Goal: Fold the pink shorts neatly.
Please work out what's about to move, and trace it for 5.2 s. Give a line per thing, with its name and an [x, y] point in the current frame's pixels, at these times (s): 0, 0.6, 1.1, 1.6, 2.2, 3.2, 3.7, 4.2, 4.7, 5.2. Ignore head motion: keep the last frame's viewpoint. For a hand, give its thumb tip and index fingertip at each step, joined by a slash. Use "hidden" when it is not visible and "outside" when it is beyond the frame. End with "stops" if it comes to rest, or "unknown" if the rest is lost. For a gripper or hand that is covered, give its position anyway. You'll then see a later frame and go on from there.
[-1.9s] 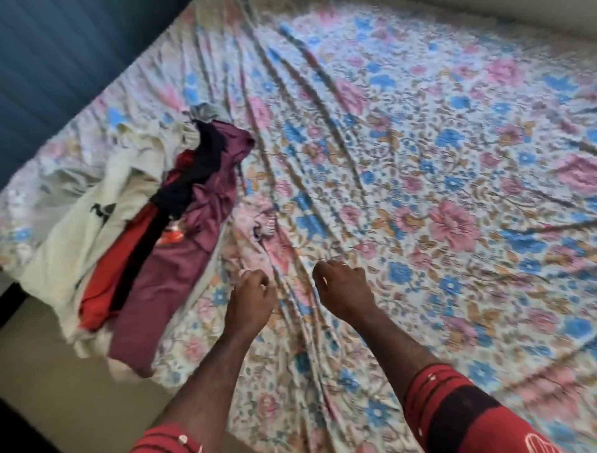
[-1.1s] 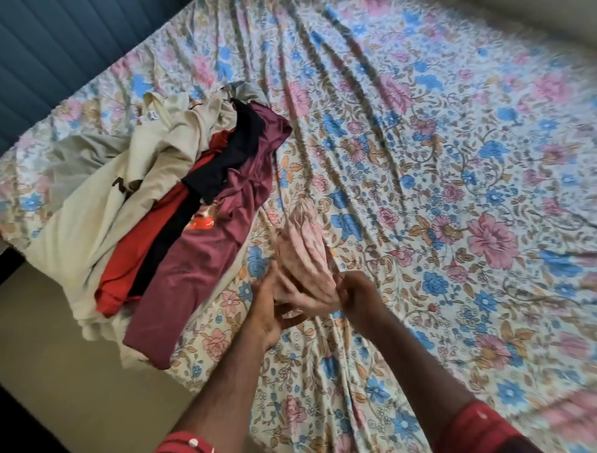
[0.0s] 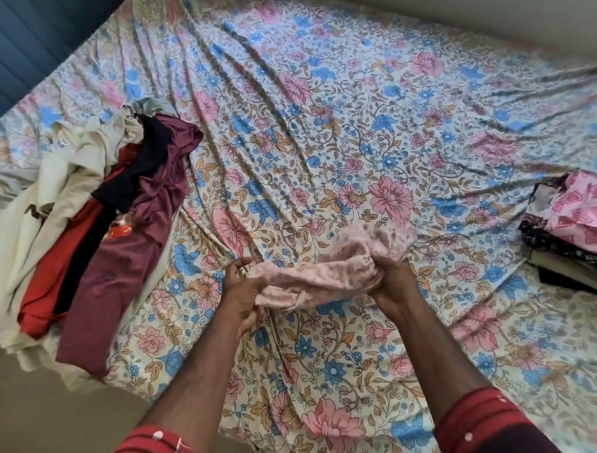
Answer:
pink floral shorts: [326, 273] [323, 291] [324, 304] [323, 146] [334, 251] [331, 266] [300, 262] [301, 260] [306, 263] [294, 253]
left hand: [269, 288]/[257, 264] [320, 259]/[338, 263] [335, 273]/[330, 280] [233, 110]/[205, 77] [265, 318]/[250, 286] [318, 347]/[318, 326] [263, 336]/[264, 341] [281, 321]/[272, 304] [297, 240]/[297, 241] [273, 232]/[291, 243]
right hand: [369, 260]/[370, 247] [331, 319]/[325, 303] [337, 265]/[354, 245] [420, 100]/[432, 100] [391, 316]/[409, 312] [349, 332]/[354, 311] [267, 349]/[270, 339] [330, 285]/[337, 279] [363, 245]/[362, 246] [264, 179]/[268, 179]

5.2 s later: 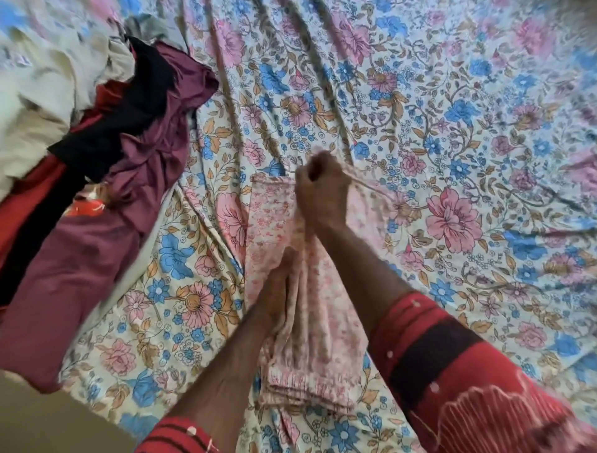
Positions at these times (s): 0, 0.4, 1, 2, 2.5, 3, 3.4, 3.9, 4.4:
pink floral shorts: [317, 285] [304, 282] [304, 288] [316, 330] [318, 296] [318, 294] [317, 290] [323, 347] [314, 303]
left hand: [294, 249]/[314, 264] [291, 332]/[284, 318] [256, 380]/[248, 356] [273, 438]/[282, 413] [277, 328]/[265, 313] [273, 356]/[270, 328] [268, 349]/[276, 317] [265, 381]/[280, 371] [275, 276]/[251, 261]
right hand: [292, 173]/[298, 174] [281, 249]/[282, 253] [328, 404]/[321, 384] [340, 425]/[333, 415] [362, 346]/[370, 307] [373, 336]/[372, 322] [348, 352]/[344, 312] [377, 362]/[373, 357] [355, 290]/[378, 270]

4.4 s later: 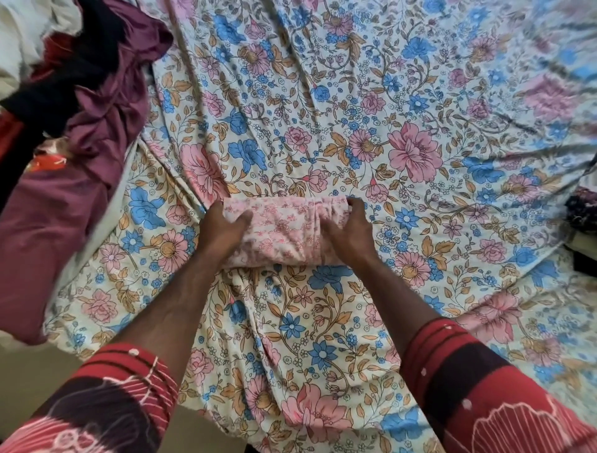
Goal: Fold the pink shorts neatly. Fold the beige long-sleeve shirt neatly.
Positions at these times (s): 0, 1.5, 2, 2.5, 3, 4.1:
pink floral shorts: [285, 231] outside outside outside hidden hidden
left hand: [246, 212]/[223, 203] outside outside outside [177, 181]/[175, 199] outside
right hand: [325, 219]/[346, 201] outside outside outside [259, 189]/[252, 186] outside

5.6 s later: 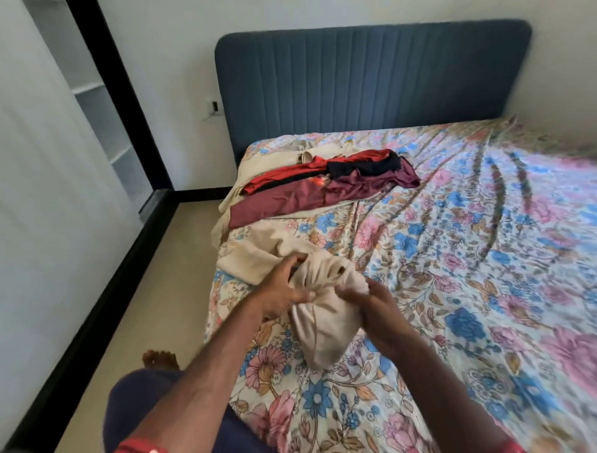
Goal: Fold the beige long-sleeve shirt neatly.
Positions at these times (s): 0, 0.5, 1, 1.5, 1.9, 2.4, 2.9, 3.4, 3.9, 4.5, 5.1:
beige shirt: [308, 285] [304, 285] [316, 286] [320, 276] [311, 235] [301, 257] [249, 238] [220, 200] [297, 131] [289, 159] [287, 171]
left hand: [312, 292]/[306, 256] [320, 322]/[321, 292] [323, 348]/[312, 329] [286, 257]/[294, 251] [328, 195]/[317, 160] [304, 163]/[293, 180] [229, 108]/[241, 111] [124, 113]/[120, 85] [181, 26]/[169, 17] [211, 6]/[225, 20] [166, 53]/[168, 40]
right hand: [344, 286]/[342, 277] [350, 330]/[356, 269] [388, 324]/[397, 292] [377, 256]/[382, 250] [326, 128]/[328, 143] [311, 138]/[319, 145] [250, 165]/[237, 146] [261, 116]/[269, 113] outside outside outside

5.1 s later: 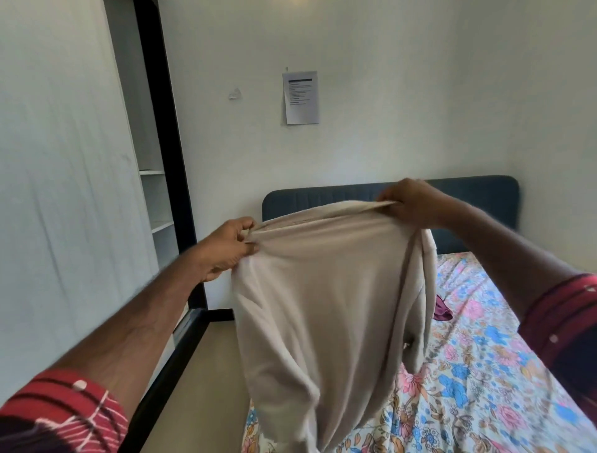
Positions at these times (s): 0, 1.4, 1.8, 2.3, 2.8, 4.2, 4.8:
beige shirt: [331, 313] [389, 244] [399, 375] outside outside outside outside
left hand: [261, 244]/[264, 238] [256, 125]/[211, 28] [263, 241]/[270, 223] [292, 354]/[300, 347] [319, 379]/[320, 377] [276, 401]/[271, 404] [258, 384]/[263, 386]
right hand: [382, 205]/[375, 210] [501, 67]/outside [492, 240]/[532, 176] [454, 389]/[449, 347] [457, 380]/[468, 374] [509, 435]/outside [534, 414]/[576, 422]

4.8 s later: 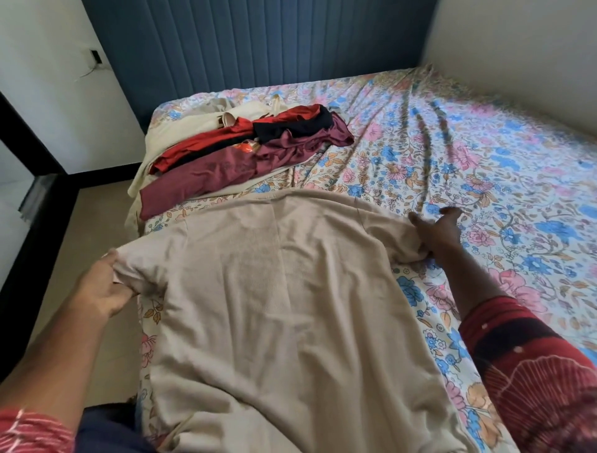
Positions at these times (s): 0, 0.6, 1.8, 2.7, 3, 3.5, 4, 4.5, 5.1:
beige shirt: [294, 322] [298, 325] [313, 356] [334, 408] [337, 425] [312, 409] [278, 351] [292, 357] [332, 366]
left hand: [119, 247]/[131, 248] [147, 255]/[128, 273] outside outside outside outside outside outside/[189, 408] outside/[275, 429]
right hand: [412, 214]/[441, 214] [384, 248]/[392, 236] [396, 371]/[427, 333] outside/[503, 441] outside/[525, 452] [273, 397]/[270, 351] [134, 326]/[138, 280] [186, 252]/[171, 252] [276, 263]/[268, 250]

